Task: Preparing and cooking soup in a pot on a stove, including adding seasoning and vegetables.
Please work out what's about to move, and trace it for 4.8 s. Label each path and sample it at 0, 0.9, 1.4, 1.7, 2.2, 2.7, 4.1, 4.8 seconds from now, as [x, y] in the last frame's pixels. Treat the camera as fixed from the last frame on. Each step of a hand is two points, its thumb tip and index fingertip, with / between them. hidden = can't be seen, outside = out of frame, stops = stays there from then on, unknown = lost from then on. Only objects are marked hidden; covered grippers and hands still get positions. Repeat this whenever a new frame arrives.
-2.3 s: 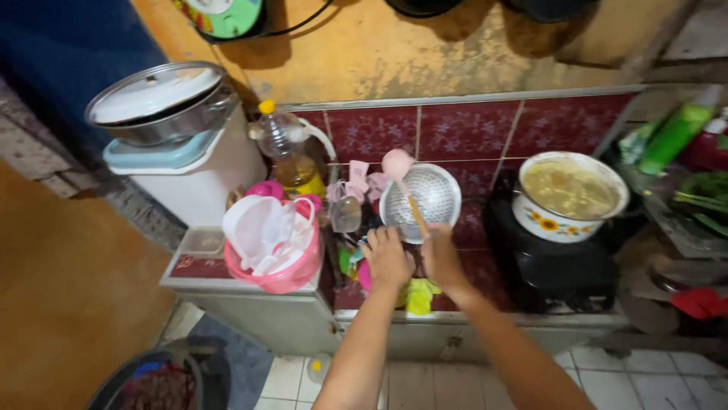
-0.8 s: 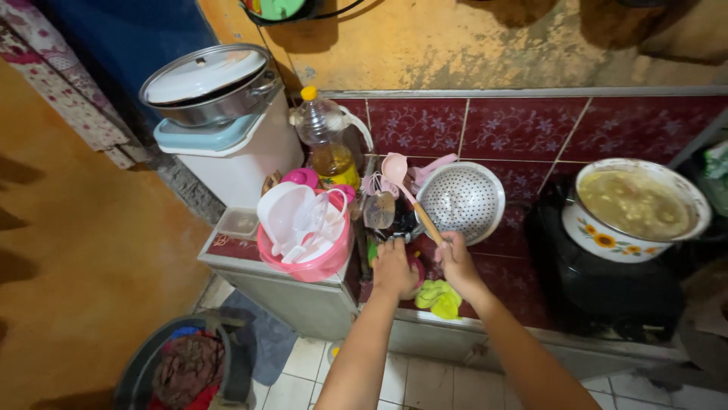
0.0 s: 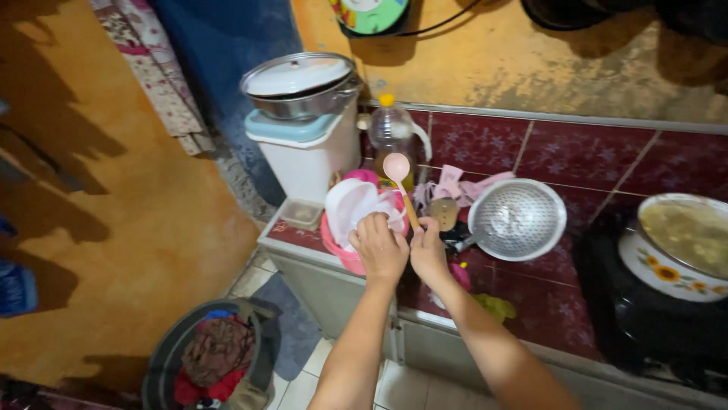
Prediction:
pink ladle with wooden handle: [404, 191] [389, 198] [389, 222] stops
left hand: [393, 232]/[387, 217] [382, 230]/[375, 215] [431, 250]/[428, 225] [442, 292]/[441, 273] [459, 311]/[422, 280] [428, 291]/[416, 275] [412, 284]/[411, 286] [408, 313]/[406, 310]
right hand: [418, 228]/[423, 220] [397, 235]/[415, 221] [428, 248]/[440, 229] [476, 277]/[481, 275] [467, 289]/[468, 286] [461, 284]/[468, 280] [436, 304]/[438, 291] [421, 306]/[424, 299]

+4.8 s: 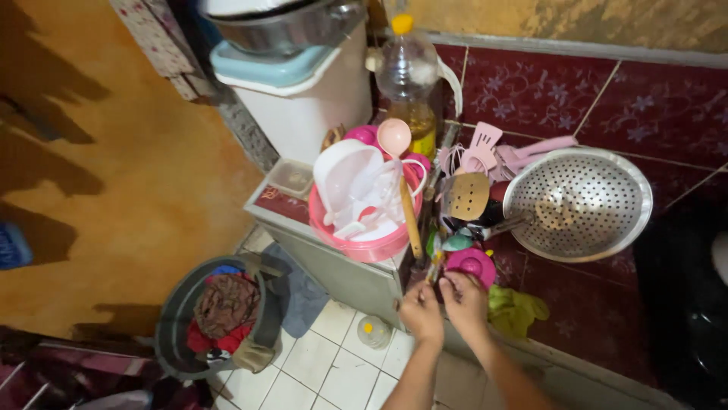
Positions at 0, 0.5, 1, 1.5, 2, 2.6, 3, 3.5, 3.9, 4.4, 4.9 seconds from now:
yellow Masako seasoning sachet: [432, 277] [485, 290] [549, 271] [553, 254] [563, 255] [570, 260] [580, 267] [574, 308] [583, 304] [566, 304] [537, 273]
yellow Masako seasoning sachet: hidden [510, 272] [596, 294] [620, 287] [627, 291] [634, 299] [637, 323] [634, 338] [638, 337] [631, 345] [585, 330]
left hand: [426, 286]/[424, 283] [491, 312]/[494, 307] [528, 259]/[528, 258] [573, 262]/[576, 249] [578, 271]/[575, 246] [583, 275]/[584, 251] [582, 283]/[584, 261] [607, 281]/[596, 279] [604, 272]/[610, 274] [616, 287]/[591, 285] [547, 287]/[534, 279]
right hand: [442, 280]/[446, 272] [499, 275]/[502, 252] [577, 315]/[573, 287] [643, 289]/[615, 276] [678, 280]/[630, 273] [649, 292]/[641, 270] [656, 281]/[620, 293] [614, 302]/[612, 293] [628, 289]/[612, 293] [608, 320]/[607, 311] [568, 307]/[572, 296]

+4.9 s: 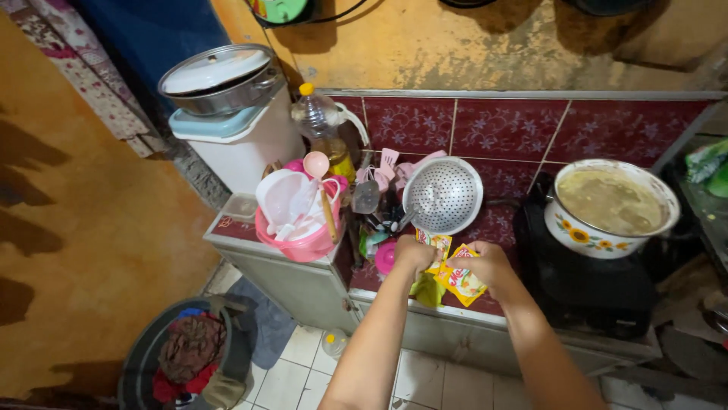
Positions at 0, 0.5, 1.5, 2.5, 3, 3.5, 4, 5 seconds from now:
yellow Masako seasoning sachet: [433, 245] [437, 242] [370, 268] [352, 274] [350, 280] [350, 281] [362, 274] [520, 264]
yellow Masako seasoning sachet: [463, 277] [466, 272] [407, 271] [373, 260] hidden hidden hidden hidden
left hand: [440, 254]/[433, 250] [446, 260]/[436, 247] [369, 269]/[363, 267] [346, 289]/[346, 279] [346, 292]/[346, 280] [346, 295]/[345, 283] [357, 277]/[358, 274] [508, 249]/[511, 245]
right hand: [449, 262]/[454, 256] [450, 259]/[453, 250] [411, 267]/[408, 263] [377, 263]/[377, 255] [381, 263]/[384, 265] [375, 254]/[379, 260] [373, 259]/[374, 257] [525, 251]/[531, 227]

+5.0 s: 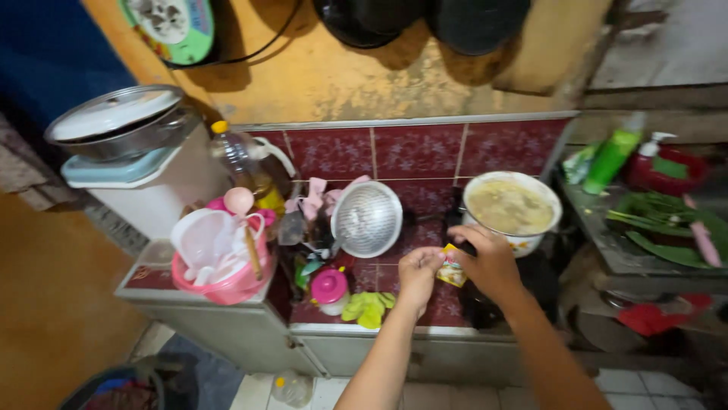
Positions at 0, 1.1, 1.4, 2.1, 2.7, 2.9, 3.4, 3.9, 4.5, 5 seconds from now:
yellow Masako seasoning sachet: [452, 266] [496, 259] [501, 243] [523, 198] [537, 185] [550, 181] [643, 219] outside outside [653, 199]
left hand: [442, 255]/[444, 251] [497, 235]/[504, 238] [506, 228]/[507, 226] [513, 186]/[517, 186] [528, 176]/[529, 177] [541, 173]/[542, 173] [640, 204]/[643, 204] outside outside [656, 206]/[647, 200]
right hand: [452, 254]/[454, 232] [504, 232]/[503, 227] [516, 215]/[517, 217] [542, 191]/[539, 181] [547, 178]/[540, 172] [589, 156]/[559, 167] [664, 210]/[659, 206] outside outside [668, 187]/[665, 190]

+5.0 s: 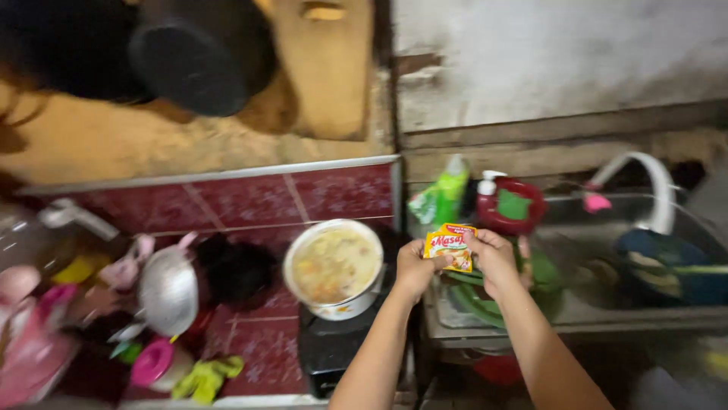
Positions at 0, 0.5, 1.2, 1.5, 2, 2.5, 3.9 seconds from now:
yellow Masako seasoning sachet: [450, 248] [363, 225] [329, 227] [329, 230] [331, 226] [327, 229] [328, 233]
left hand: [451, 257]/[445, 249] [351, 238]/[359, 239] [323, 227]/[319, 223] [323, 236]/[323, 226] [320, 233]/[319, 225] [322, 236]/[321, 227] [319, 240]/[319, 232]
right hand: [464, 234]/[463, 237] [369, 233]/[367, 230] [335, 231]/[338, 219] [333, 232]/[334, 223] [333, 235]/[338, 224] [330, 235]/[334, 223] [329, 243]/[333, 231]

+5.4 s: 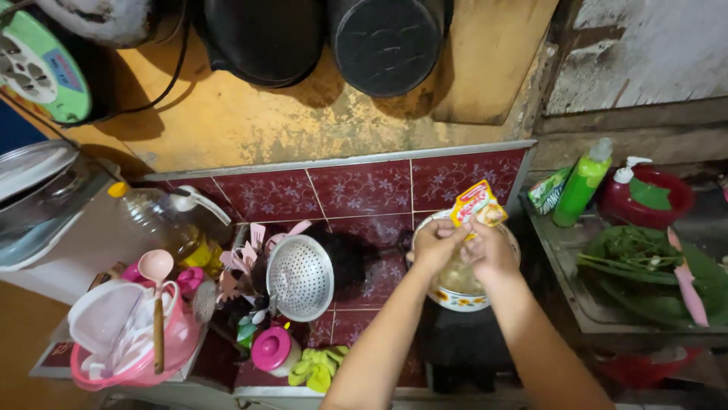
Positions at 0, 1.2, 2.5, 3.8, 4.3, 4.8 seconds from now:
yellow Masako seasoning sachet: [478, 208] [501, 246] [407, 290] [279, 345] hidden hidden
left hand: [467, 227]/[455, 227] [489, 247]/[491, 249] [389, 288]/[389, 287] [228, 387]/[236, 368] [231, 377]/[238, 372] [235, 378]/[238, 364]
right hand: [475, 221]/[479, 217] [503, 255]/[497, 247] [430, 286]/[428, 283] [280, 345]/[287, 347] [276, 341]/[286, 339] [258, 349]/[259, 351]

